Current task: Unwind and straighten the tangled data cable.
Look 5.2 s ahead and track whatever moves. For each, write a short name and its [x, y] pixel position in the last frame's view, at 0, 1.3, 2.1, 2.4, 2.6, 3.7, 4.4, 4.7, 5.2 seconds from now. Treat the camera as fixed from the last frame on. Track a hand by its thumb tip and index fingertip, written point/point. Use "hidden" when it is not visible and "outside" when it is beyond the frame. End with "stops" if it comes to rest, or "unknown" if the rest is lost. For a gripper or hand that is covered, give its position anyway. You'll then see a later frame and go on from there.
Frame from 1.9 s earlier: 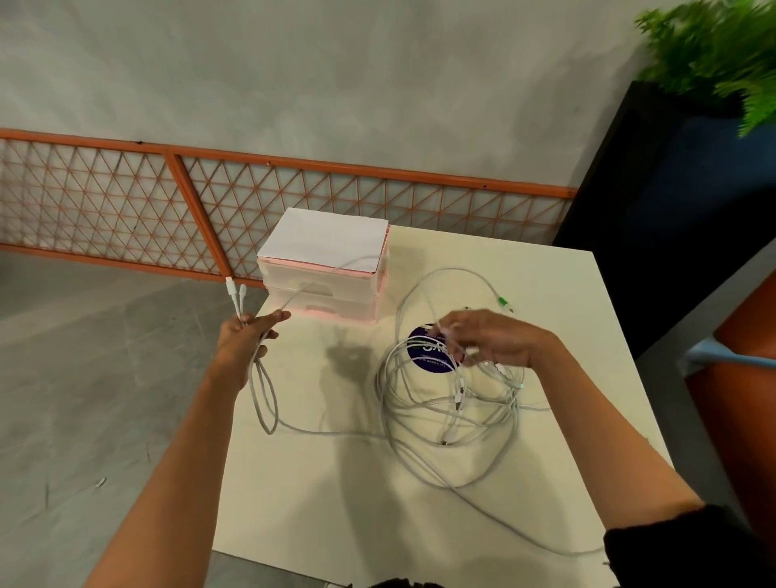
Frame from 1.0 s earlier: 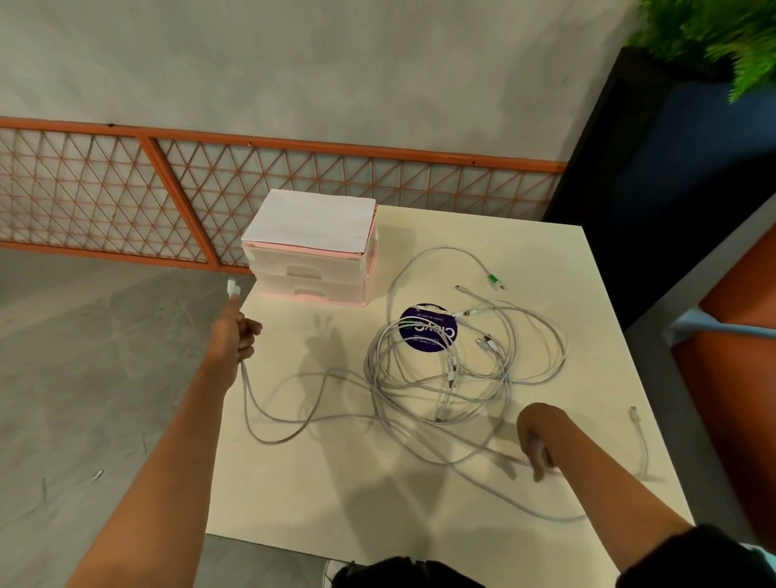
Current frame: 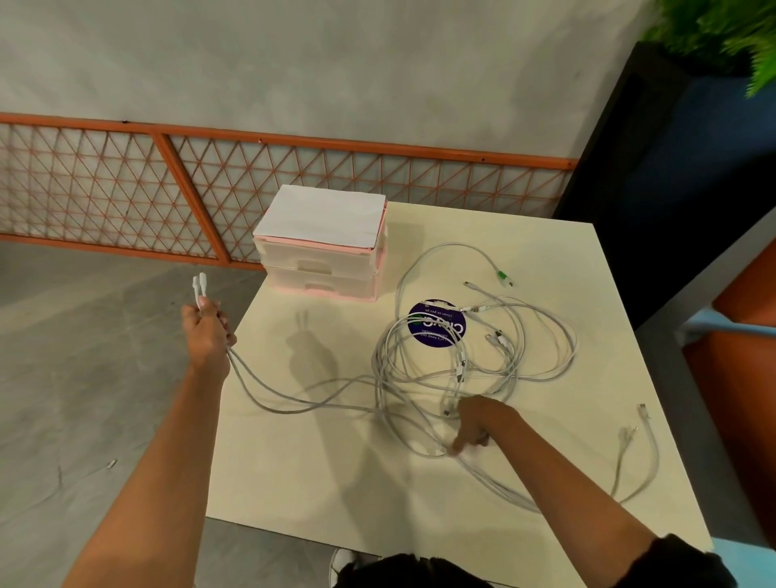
pair of grey data cables: [339, 402] [372, 443] [383, 442] [386, 444] [381, 443] [382, 439] [386, 434] stops
grey data cable: [443, 394] [443, 394] [443, 394] [443, 394] [419, 387] [420, 374] [435, 377] [439, 372] [448, 260]
tangle of white cables: [466, 349] [466, 349] [466, 349] [466, 349] [462, 345] [457, 341] [459, 339] [459, 339] [449, 302]
left hand: [202, 297]/[215, 308] [163, 343]/[180, 348] [178, 351]/[194, 358] [184, 347]/[199, 354] [191, 345]/[206, 352] [229, 307]/[245, 319] [250, 295]/[265, 306] [243, 299]/[259, 309] [248, 284]/[259, 299]
right hand: [448, 455]/[464, 432] [452, 458]/[454, 480] [496, 465]/[514, 460] [458, 379]/[463, 401] [449, 384]/[446, 385] [452, 364]/[466, 388] [509, 333]/[521, 328] [491, 308]/[493, 311] [501, 203]/[501, 198]

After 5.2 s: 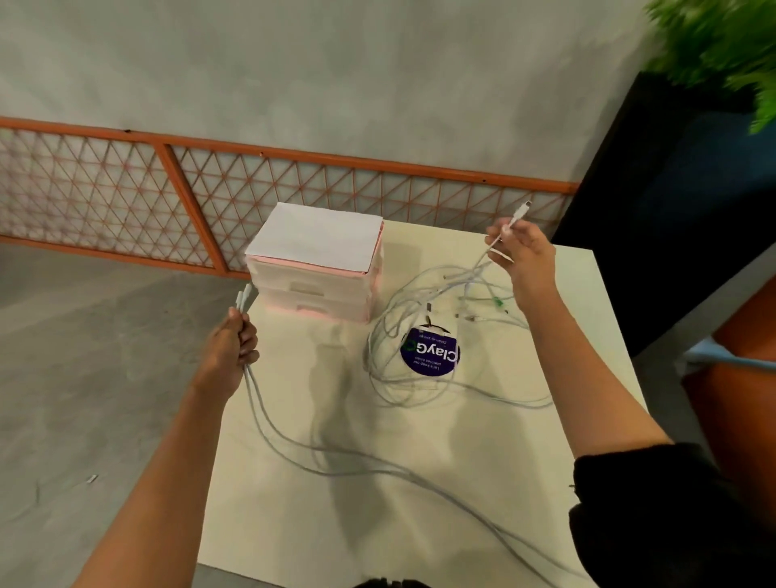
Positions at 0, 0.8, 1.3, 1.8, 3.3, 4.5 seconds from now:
pair of grey data cables: [370, 466] [372, 464] [368, 464] [369, 460] [360, 445] [362, 442]
grey data cable: [443, 291] [455, 325] [380, 360] [379, 358] [372, 333] [385, 306]
tangle of white cables: [443, 333] [433, 357] [461, 350] stops
left hand: [235, 306]/[246, 323] [262, 292]/[272, 309] [310, 301]/[320, 310] [328, 297]/[345, 295] [224, 274]/[236, 281] [227, 270]/[234, 275]
right hand: [500, 233]/[499, 228] [426, 245]/[423, 235] [331, 307]/[343, 302] [335, 308]/[358, 297] [437, 373]/[448, 364] [465, 319]/[482, 350]

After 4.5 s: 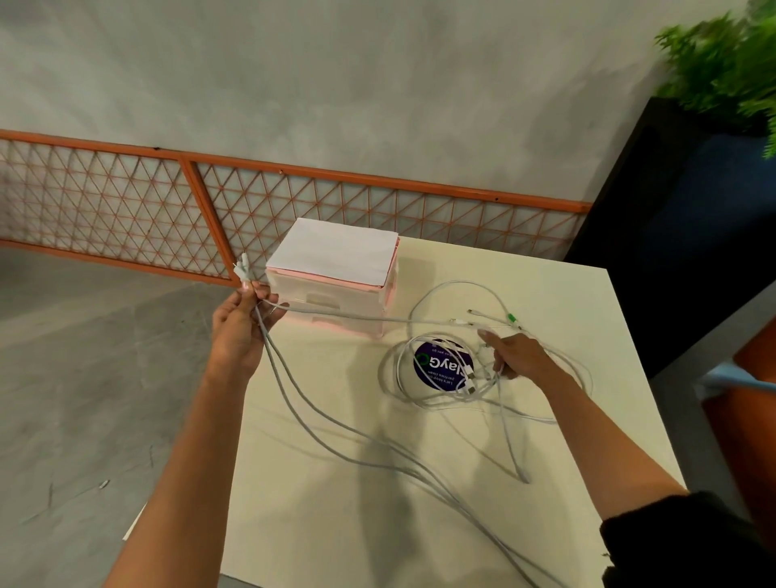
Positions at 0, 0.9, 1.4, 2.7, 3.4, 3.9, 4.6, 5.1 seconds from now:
grey data cable: [400, 321] [400, 316] [406, 307] [422, 268] [431, 220] [384, 308] [399, 319] [395, 313]
tangle of white cables: [475, 366] [475, 356] [484, 345] [470, 345] [479, 339] [469, 352] [478, 355] [467, 343]
left hand: [251, 283]/[259, 288] [202, 283]/[211, 286] [218, 297]/[231, 299] [270, 287]/[277, 293] [274, 289]/[282, 296] [323, 278]/[329, 294] [319, 279]/[329, 299] [279, 272]/[295, 293]
right hand: [478, 335]/[495, 366] [511, 330]/[507, 332] [532, 294]/[523, 302] [475, 282]/[477, 285] [499, 223]/[486, 232] [409, 302]/[401, 305] [444, 347]/[458, 337] [504, 340]/[509, 341]

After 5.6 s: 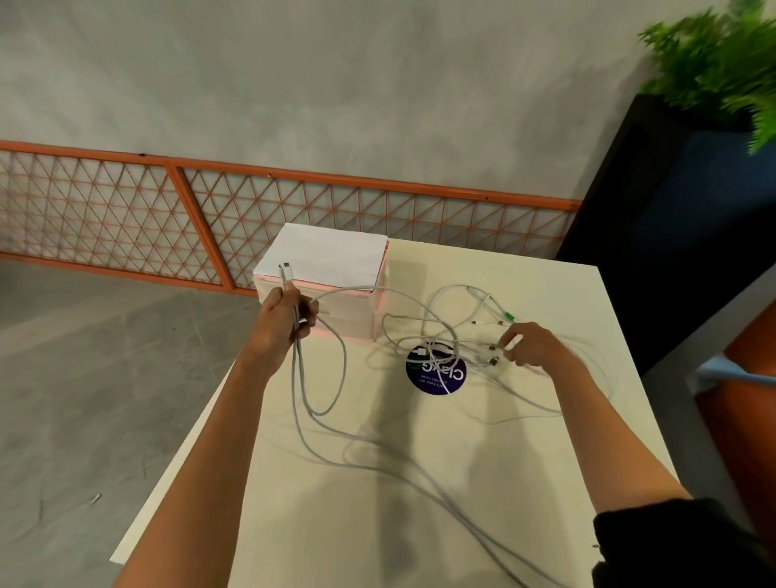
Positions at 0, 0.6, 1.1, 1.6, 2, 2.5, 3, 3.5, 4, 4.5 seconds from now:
pair of grey data cables: [376, 457] [383, 457] [381, 463] [383, 461] [384, 463] [378, 460] [374, 459] [369, 454] [368, 460] [356, 468]
grey data cable: [400, 293] [405, 283] [414, 257] [435, 253] [424, 240] [429, 250] [420, 279] [397, 309] [377, 351] [391, 396]
tangle of white cables: [467, 346] [479, 350] [474, 342] [477, 332] [468, 334] [468, 337] [464, 345] [471, 362] [483, 378] [483, 378]
left hand: [292, 281]/[304, 300] [304, 280]/[314, 294] [300, 289]/[309, 304] [301, 284]/[303, 306] [295, 286]/[303, 301] [292, 285]/[301, 297] [280, 289]/[286, 307] [260, 284]/[266, 300] [224, 296]/[228, 314] [232, 312]/[232, 330]
right hand: [511, 356]/[504, 351] [437, 364]/[425, 339] [475, 269]/[469, 282] [485, 241]/[487, 246] [495, 246]/[484, 241] [492, 237]/[476, 247] [505, 273]/[494, 279] [493, 310]/[487, 319] [464, 503]/[451, 510] [468, 484]/[492, 493]

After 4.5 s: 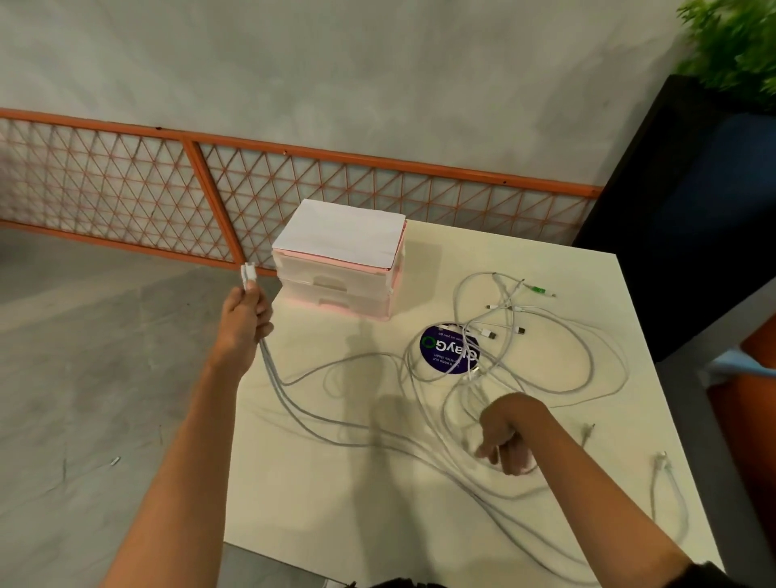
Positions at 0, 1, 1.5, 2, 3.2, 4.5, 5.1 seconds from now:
pair of grey data cables: [370, 438] [316, 385] [329, 356] [341, 392] [404, 421] [419, 442] [418, 438]
grey data cable: [406, 370] [316, 385] [329, 356] [341, 392] [404, 421] [420, 435] [418, 438]
left hand: [253, 282]/[253, 300] [217, 267]/[226, 270] [259, 298]/[279, 295] [226, 277]/[234, 285] [242, 325]/[250, 323] [310, 316]/[321, 324] [272, 279]/[272, 286]
right hand: [477, 458]/[500, 467] [322, 388]/[340, 420] [327, 353]/[344, 383] [334, 402]/[362, 428] [508, 460]/[556, 503] [461, 415]/[468, 412] [432, 464]/[450, 491]

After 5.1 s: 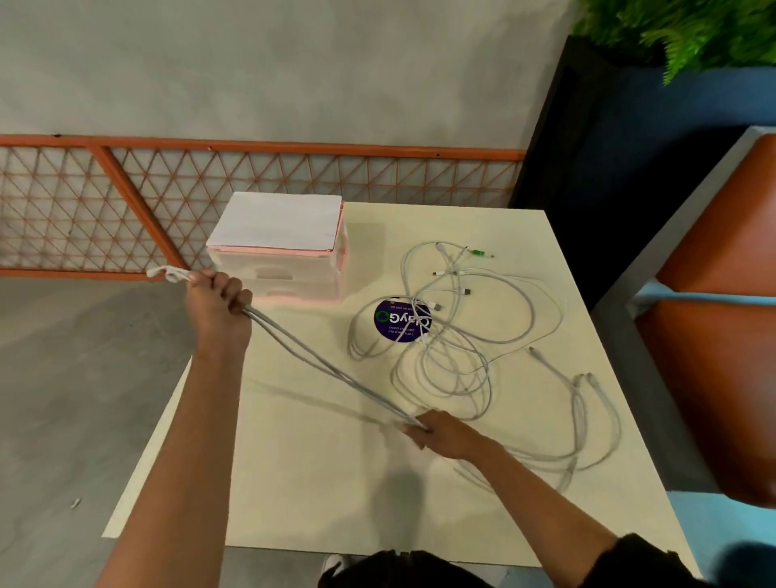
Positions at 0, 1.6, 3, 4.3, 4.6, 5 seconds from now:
pair of grey data cables: [382, 402] [463, 402] [392, 424] [378, 425] [375, 422] [371, 414]
grey data cable: [382, 402] [463, 402] [392, 424] [378, 425] [375, 422] [371, 414]
left hand: [212, 272]/[212, 278] [326, 309]/[336, 324] [243, 317]/[257, 319] [246, 299]/[262, 316] [248, 300]/[267, 315] [256, 297]/[273, 311]
right hand: [400, 425]/[419, 446] [675, 357]/[659, 380] [336, 388]/[345, 410] [420, 358]/[429, 353] [442, 309]/[449, 308] [447, 300]/[448, 291]

